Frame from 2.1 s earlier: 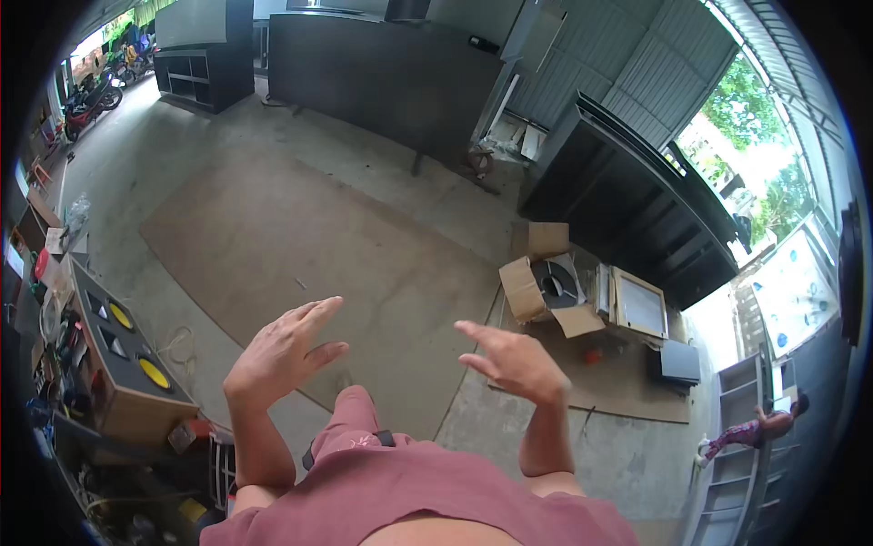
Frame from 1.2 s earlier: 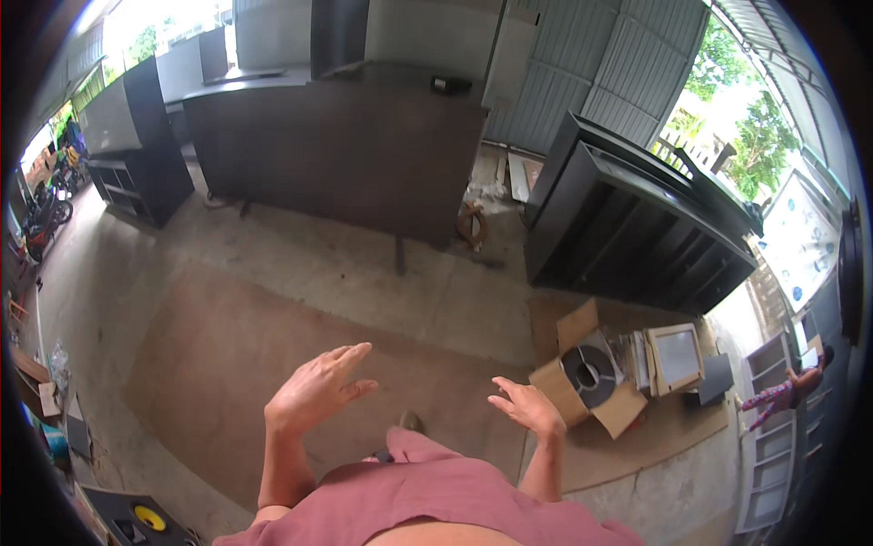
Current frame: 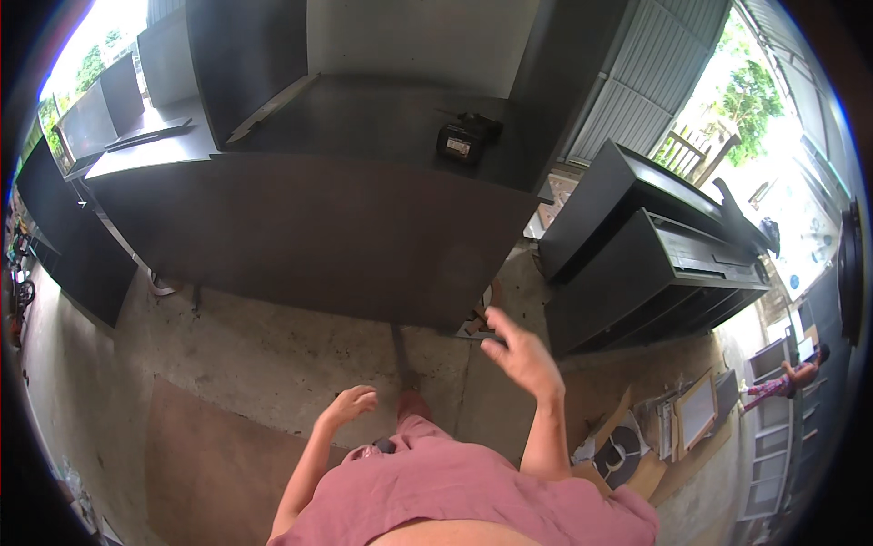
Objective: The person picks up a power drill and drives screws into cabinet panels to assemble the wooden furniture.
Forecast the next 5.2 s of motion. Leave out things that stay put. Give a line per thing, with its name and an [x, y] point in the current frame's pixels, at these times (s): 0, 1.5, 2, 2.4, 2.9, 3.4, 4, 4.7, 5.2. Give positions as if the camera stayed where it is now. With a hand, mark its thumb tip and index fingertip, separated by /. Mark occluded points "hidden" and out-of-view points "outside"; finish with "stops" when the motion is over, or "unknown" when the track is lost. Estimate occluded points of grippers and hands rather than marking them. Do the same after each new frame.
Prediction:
black cordless power drill: [469, 136] [487, 134] [471, 146] [435, 206] [389, 272] [390, 289] [392, 279] [395, 268] [291, 229]
left hand: [373, 394]/[372, 392] [294, 310]/[298, 318] [356, 137]/[384, 150] [324, 158]/[350, 164] [323, 189]/[342, 199] [334, 222]/[346, 227] [347, 248]/[357, 250] [343, 247]/[351, 248] [253, 194]/[258, 194]
right hand: [486, 344]/[493, 311] [465, 99]/[464, 106] [407, 96]/[419, 101] [349, 143]/[367, 140] [326, 200]/[335, 190] [334, 215]/[337, 211] [349, 218]/[354, 220] [337, 218]/[344, 219] [242, 208]/[249, 192]

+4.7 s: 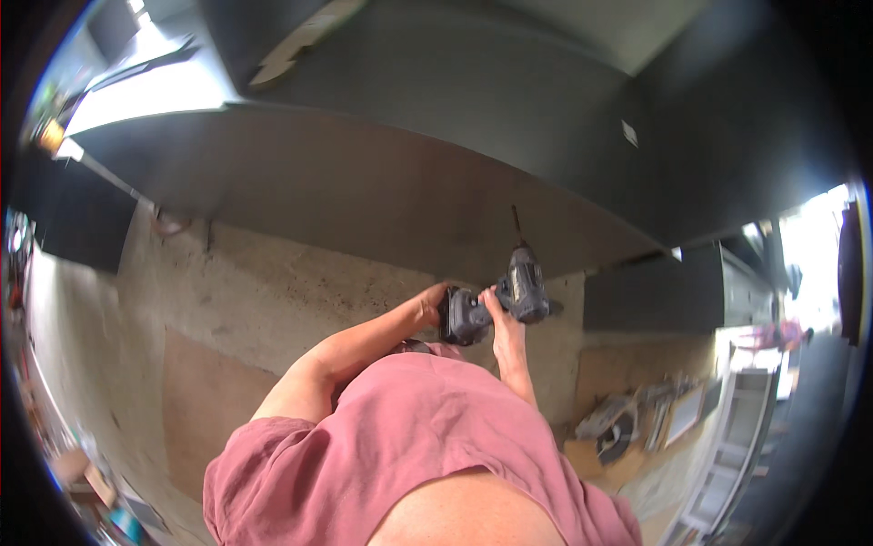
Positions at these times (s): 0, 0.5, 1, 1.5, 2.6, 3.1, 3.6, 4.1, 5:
black cordless power drill: [502, 298] [345, 255] [365, 197] [429, 275] [657, 382] [641, 378] [619, 383] [641, 390] [701, 321]
left hand: [458, 287]/[473, 297] [342, 242]/[356, 249] [395, 198]/[411, 209] [466, 313]/[466, 335] [613, 347]/[615, 361] [625, 351]/[626, 363] [609, 370]/[610, 380] [628, 360]/[623, 368] [690, 304]/[682, 311]
right hand: [488, 295]/[493, 289] [331, 286]/[338, 248] [350, 226]/[368, 196] [428, 297]/[436, 264] [662, 390]/[663, 380] [627, 383]/[639, 378] [610, 390]/[609, 381] [638, 390]/[644, 387] [707, 308]/[703, 311]

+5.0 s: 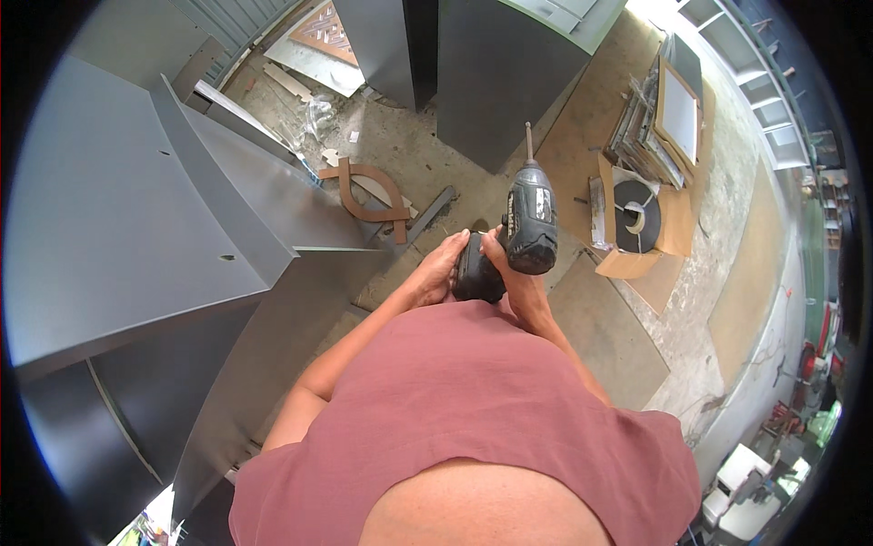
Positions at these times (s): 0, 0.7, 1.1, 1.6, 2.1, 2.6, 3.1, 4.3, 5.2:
black cordless power drill: [513, 239] [547, 113] [555, 84] [544, 86] [479, 63] [465, 46] [468, 46] [469, 102] outside
left hand: [465, 231]/[475, 236] [514, 108]/[523, 123] [525, 86]/[537, 98] [517, 92]/[532, 102] [495, 81]/[510, 84] [487, 62]/[504, 64] [488, 64]/[504, 66] [445, 258]/[448, 268] [338, 97]/[345, 103]
right hand: [484, 242]/[487, 241] [530, 102]/[535, 100] [537, 77]/[542, 77] [527, 82]/[534, 80] [476, 70]/[484, 64] [457, 51]/[476, 47] [458, 51]/[474, 47] [468, 109]/[474, 100] outside

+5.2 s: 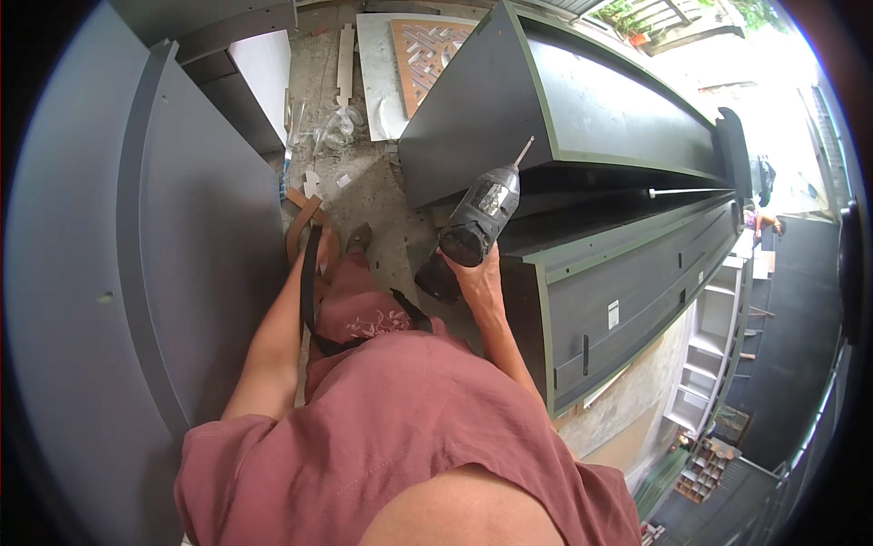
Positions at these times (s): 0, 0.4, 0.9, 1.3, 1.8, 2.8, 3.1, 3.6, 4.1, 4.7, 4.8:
black cordless power drill: [469, 229] [461, 172] [460, 181] [450, 154] [435, 71] [449, 75] [441, 71] [328, 55] [288, 41] [295, 15] [293, 18]
left hand: [325, 231]/[328, 238] [338, 113]/[333, 105] [429, 185]/[436, 212] [438, 171]/[451, 194] [432, 102]/[449, 118] [441, 106]/[455, 122] [432, 108]/[448, 117] [342, 84]/[364, 88] [299, 67]/[321, 68] [302, 40]/[326, 40] [302, 43]/[325, 43]
right hand: [439, 246]/[455, 230] [431, 183]/[459, 161] [432, 171]/[452, 156] [423, 149]/[447, 132] [419, 66]/[440, 63] [426, 62]/[446, 62] [419, 62]/[438, 62] [315, 62]/[336, 42] [272, 49]/[287, 30] [287, 14]/outside [285, 17]/[298, 2]

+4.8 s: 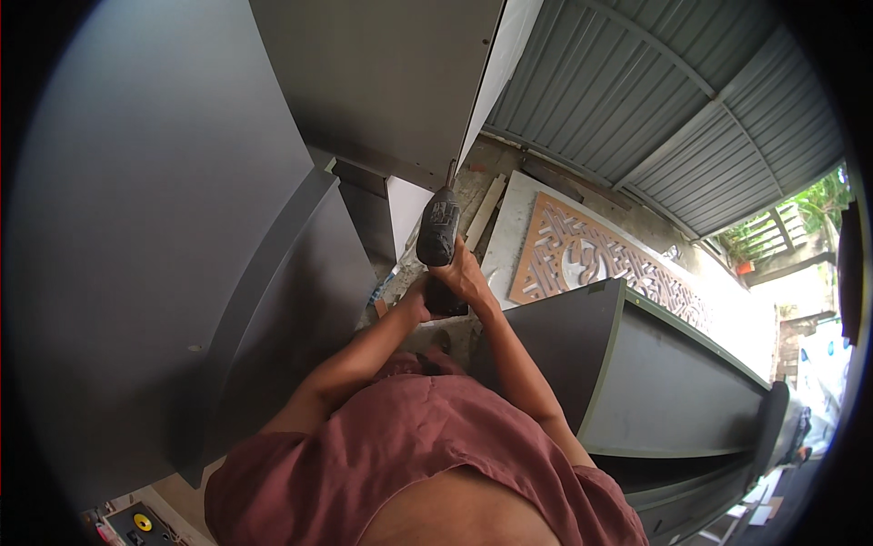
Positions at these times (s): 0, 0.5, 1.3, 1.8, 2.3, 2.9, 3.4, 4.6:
black cordless power drill: [439, 246] [428, 253] [434, 249] [434, 256] [442, 251] [479, 201] [497, 167] [573, 117]
left hand: [437, 266]/[454, 276] [431, 279]/[446, 286] [438, 277]/[454, 282] [441, 283]/[455, 288] [454, 315]/[455, 291] [429, 214]/[463, 227] [448, 188]/[478, 204] [485, 148]/[518, 162]
right hand: [429, 261]/[449, 237] [419, 261]/[431, 248] [425, 257]/[437, 246] [424, 261]/[435, 253] [428, 264]/[440, 244] [447, 238]/[465, 200] [476, 203]/[487, 166] [543, 175]/[540, 107]

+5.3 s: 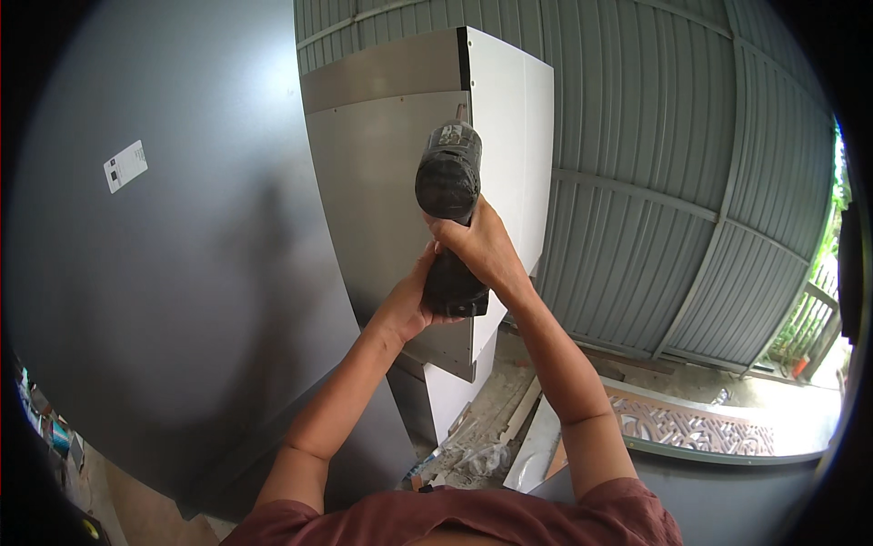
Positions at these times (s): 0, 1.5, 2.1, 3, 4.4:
black cordless power drill: [452, 205] [403, 190] [400, 186] [429, 365] outside
left hand: [429, 242]/[453, 250] [400, 220]/[433, 234] [392, 217]/[424, 230] [352, 364]/[390, 369] [313, 501]/[318, 501]
right hand: [437, 227]/[450, 207] [392, 196]/[407, 191] [383, 195]/[401, 189] [381, 398]/[395, 362] outside

